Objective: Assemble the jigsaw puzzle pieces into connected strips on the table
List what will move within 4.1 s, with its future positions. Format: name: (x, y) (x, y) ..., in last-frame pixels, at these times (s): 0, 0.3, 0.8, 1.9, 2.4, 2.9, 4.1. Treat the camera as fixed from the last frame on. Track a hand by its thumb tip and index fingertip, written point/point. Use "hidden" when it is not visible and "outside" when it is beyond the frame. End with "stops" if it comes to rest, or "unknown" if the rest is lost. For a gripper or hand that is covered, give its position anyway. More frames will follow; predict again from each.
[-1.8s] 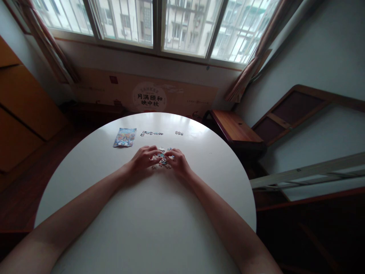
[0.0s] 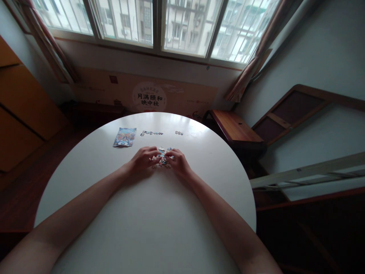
small jigsaw puzzle piece: (154, 158) (154, 158) (154, 158) (155, 158) (155, 158) (155, 158) (150, 147)
left hand: (160, 159)/(162, 156) (161, 159)/(162, 156) (161, 159)/(162, 156) (161, 159)/(162, 157) (161, 159)/(162, 156) (161, 159)/(162, 156) (149, 147)/(149, 146)

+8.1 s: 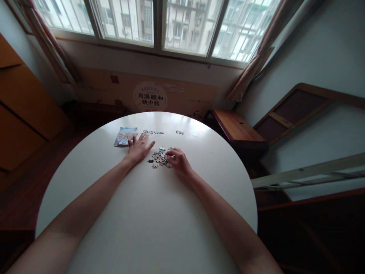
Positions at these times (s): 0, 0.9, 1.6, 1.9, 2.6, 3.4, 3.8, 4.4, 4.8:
left hand: (154, 143)/(149, 136) (154, 143)/(150, 135) (162, 152)/(164, 150) (163, 154)/(166, 151) (163, 153)/(165, 149) (161, 152)/(162, 152) (162, 153)/(163, 152) (158, 148)/(160, 146) (161, 151)/(164, 149)

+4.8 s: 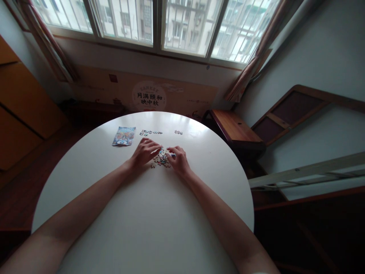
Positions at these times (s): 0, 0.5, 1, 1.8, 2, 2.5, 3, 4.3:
left hand: (160, 151)/(162, 149) (163, 155)/(166, 154) stops

